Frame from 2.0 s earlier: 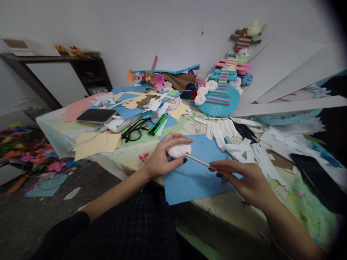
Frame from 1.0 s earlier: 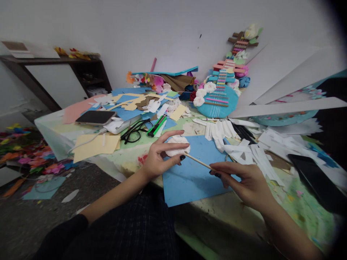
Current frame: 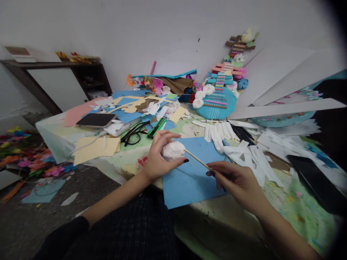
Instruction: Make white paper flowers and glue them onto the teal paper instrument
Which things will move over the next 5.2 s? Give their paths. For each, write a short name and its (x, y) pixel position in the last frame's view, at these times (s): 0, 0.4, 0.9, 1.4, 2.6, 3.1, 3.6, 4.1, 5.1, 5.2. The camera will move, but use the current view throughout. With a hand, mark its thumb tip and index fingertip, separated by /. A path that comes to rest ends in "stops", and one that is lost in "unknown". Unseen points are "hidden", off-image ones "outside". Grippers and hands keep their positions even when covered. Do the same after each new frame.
white paper flower: (174, 150) (170, 159) (167, 162) (167, 156) (164, 148) (175, 147) (178, 144) (205, 108) (203, 117) (203, 117)
thin wooden stick: (204, 164) (201, 167) (200, 172) (197, 160) (213, 164) stops
teal paper instrument: (216, 99) (216, 99) (216, 99) (216, 99) (216, 99) (216, 99) (222, 99) (239, 99) (231, 114) (230, 114)
left hand: (187, 160)/(181, 137) (159, 138)/(182, 148) (158, 138)/(179, 156) (154, 132)/(172, 136) (161, 136)/(171, 138) (179, 157)/(178, 138) (183, 153)/(177, 136) (201, 115)/(203, 97) (201, 123)/(200, 106) (200, 122)/(199, 107)
right hand: (214, 173)/(206, 168) (212, 176)/(205, 171) (210, 179)/(201, 176) (210, 174)/(201, 162) (228, 143)/(224, 141) (230, 107)/(232, 108) unknown

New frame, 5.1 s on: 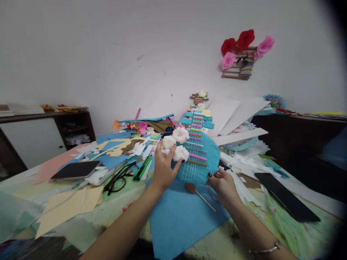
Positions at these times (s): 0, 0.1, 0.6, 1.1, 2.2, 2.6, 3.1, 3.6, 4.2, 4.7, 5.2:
white paper flower: (181, 154) (181, 154) (179, 153) (179, 156) (177, 155) (176, 155) (176, 158) (171, 158) (170, 162) (170, 171) (172, 188)
teal paper instrument: (195, 152) (195, 153) (194, 152) (193, 152) (189, 154) (188, 155) (187, 156) (184, 157) (186, 156) (189, 169) (194, 179)
left hand: (180, 159)/(177, 145) (179, 158)/(176, 147) (178, 157)/(174, 151) (182, 161)/(173, 149) (180, 160)/(172, 147) (179, 159)/(171, 150) (183, 161)/(171, 153) (180, 157)/(169, 151) (178, 166)/(165, 152) (182, 176)/(155, 154) (185, 191)/(151, 166)
right hand: (206, 174)/(209, 171) (206, 174)/(209, 171) (206, 174)/(208, 170) (205, 175)/(208, 170) (202, 176)/(205, 172) (203, 176)/(205, 173) (201, 177)/(204, 172) (200, 178)/(203, 174) (199, 184)/(200, 176) (204, 197)/(206, 188) (212, 204)/(215, 194)

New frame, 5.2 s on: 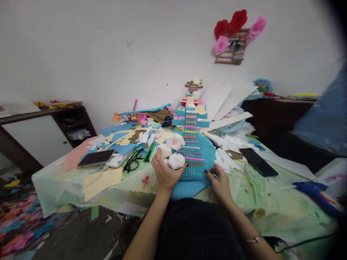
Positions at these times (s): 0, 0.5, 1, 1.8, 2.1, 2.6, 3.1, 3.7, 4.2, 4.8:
white paper flower: (176, 161) (180, 166) (186, 164) (189, 160) (187, 158) (185, 159) (183, 158) (183, 159) (183, 158) (181, 155)
teal paper instrument: (191, 152) (196, 150) (201, 145) (196, 147) (196, 148) (195, 150) stops
left hand: (186, 163)/(160, 147) (189, 168)/(163, 152) (183, 168)/(170, 150) (176, 171)/(159, 150) (174, 170)/(167, 160) stops
right hand: (205, 170)/(208, 164) (203, 169)/(207, 162) (182, 175)/(190, 159) (192, 167)/(194, 151) (191, 167)/(192, 151) (186, 165)/(191, 152) (187, 164)/(189, 156) (187, 163)/(188, 157) (188, 161)/(189, 155) (188, 160)/(189, 151)

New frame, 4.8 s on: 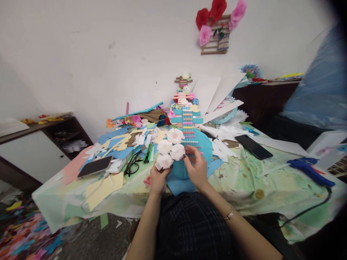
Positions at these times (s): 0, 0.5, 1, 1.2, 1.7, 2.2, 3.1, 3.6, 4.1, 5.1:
white paper flower: (177, 152) (179, 154) (180, 161) (179, 159) (179, 160) (179, 161) (189, 163) stops
teal paper instrument: (189, 146) (189, 154) (191, 170) (200, 164) stops
blue hot glue gun: (309, 169) (309, 169) (309, 169) (309, 169) (309, 169) (309, 169) hidden hidden (268, 152) (197, 174)
left hand: (172, 167)/(165, 158) (172, 167)/(167, 159) (171, 167)/(167, 157) (177, 164)/(175, 158) (176, 166)/(176, 162) (155, 167)/(153, 167) (179, 185)/(170, 177) (177, 187)/(174, 182) (175, 183)/(174, 180) (173, 183)/(175, 184)
right hand: (185, 156)/(185, 147) (187, 161)/(183, 153) (189, 166)/(186, 157) (186, 164)/(184, 157) (181, 160)/(183, 159) (185, 163)/(183, 158) unknown

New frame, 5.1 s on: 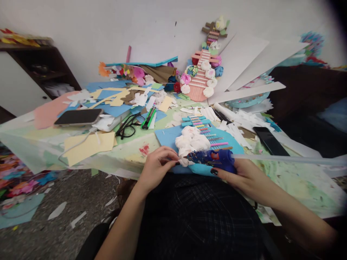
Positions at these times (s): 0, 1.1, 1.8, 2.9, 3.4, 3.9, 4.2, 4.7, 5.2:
white paper flower: (200, 144) (200, 144) (200, 144) (200, 144) (200, 144) (204, 142) (202, 144) (202, 143) (203, 129)
blue hot glue gun: (214, 159) hidden (234, 165) hidden hidden outside outside outside outside
left hand: (177, 161)/(180, 162) (182, 156)/(180, 158) (180, 157)/(180, 157) (182, 163)/(186, 157) (187, 161)/(189, 157) (203, 142)/(209, 132) (205, 147)/(211, 139) (206, 150)/(213, 138) (200, 115)/(215, 120)

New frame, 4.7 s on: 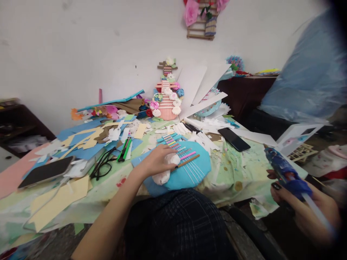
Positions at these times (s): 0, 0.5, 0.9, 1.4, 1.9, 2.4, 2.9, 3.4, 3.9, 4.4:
white paper flower: (172, 160) (160, 151) (170, 164) (170, 169) (164, 165) (169, 167) (169, 167) (168, 168) (166, 172) (166, 173)
blue hot glue gun: (286, 173) (255, 179) (221, 185) (217, 180) (221, 179) (220, 185) (220, 185) (219, 188) (221, 183) (223, 185)
left hand: (176, 165)/(179, 153) (152, 143)/(167, 142) (162, 155)/(173, 152) (163, 157)/(174, 155) (155, 157)/(167, 154) (159, 161)/(166, 153) (159, 160)/(166, 151) (158, 161)/(167, 151) (158, 161)/(167, 159) (157, 160)/(167, 157)

